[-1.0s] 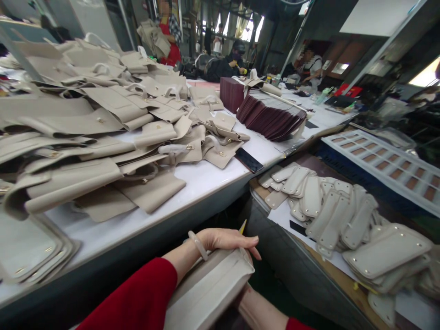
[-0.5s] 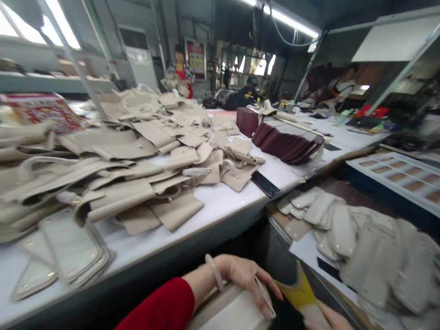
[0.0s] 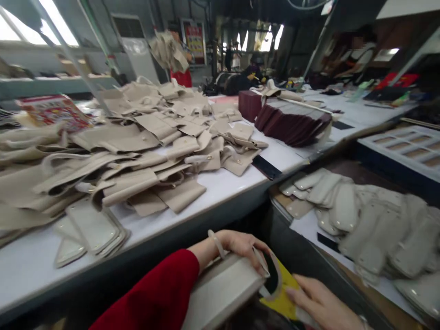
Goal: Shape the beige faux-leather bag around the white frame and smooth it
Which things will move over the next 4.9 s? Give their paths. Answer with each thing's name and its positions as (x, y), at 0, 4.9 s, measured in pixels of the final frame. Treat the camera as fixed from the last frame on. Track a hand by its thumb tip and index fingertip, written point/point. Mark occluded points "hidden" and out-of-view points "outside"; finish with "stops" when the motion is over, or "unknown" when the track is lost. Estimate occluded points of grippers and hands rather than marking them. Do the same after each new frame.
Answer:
beige faux-leather bag on white frame: (221, 293) (234, 288)
yellow notched scraper tool: (285, 293) (262, 246)
left hand: (264, 282)/(278, 265) (254, 253)/(255, 240)
right hand: (282, 288)/(286, 304) (248, 235)/(257, 235)

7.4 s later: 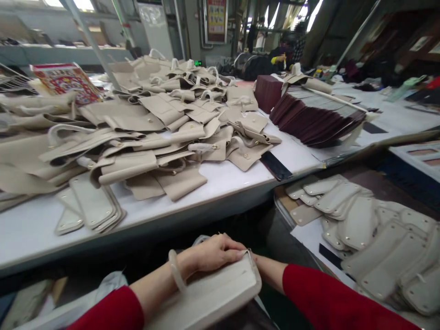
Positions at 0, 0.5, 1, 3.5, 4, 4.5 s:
beige faux-leather bag on white frame: (210, 295) (208, 299) (213, 295) hidden (199, 281) (171, 307)
yellow notched scraper tool: hidden (259, 236) (260, 250) (164, 272) (151, 279) (151, 287)
left hand: (248, 257)/(252, 258) (244, 258)/(244, 245) (246, 259)/(241, 226) unknown

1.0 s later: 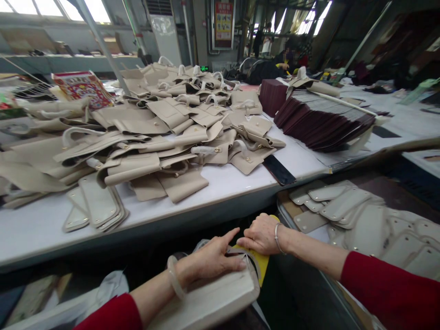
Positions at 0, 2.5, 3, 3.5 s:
beige faux-leather bag on white frame: (210, 301) hidden (197, 285) (168, 310)
yellow notched scraper tool: (260, 257) (162, 274) (150, 280) (149, 288)
right hand: (237, 241)/(253, 242) (132, 273)/(160, 265) (111, 308)/(142, 278) (111, 309)/(142, 281)

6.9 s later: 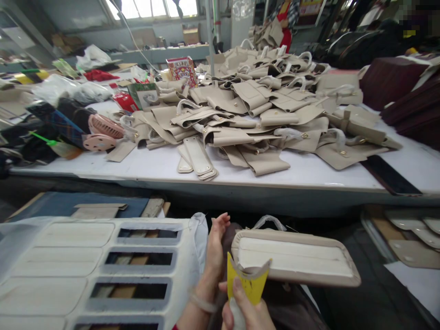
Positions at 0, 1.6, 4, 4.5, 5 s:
beige faux-leather bag on white frame: hidden (301, 262) (358, 320) stops
yellow notched scraper tool: (245, 284) (317, 235) (318, 169) stops
right hand: (236, 275)/(220, 295) (318, 231)/(304, 252) outside unknown

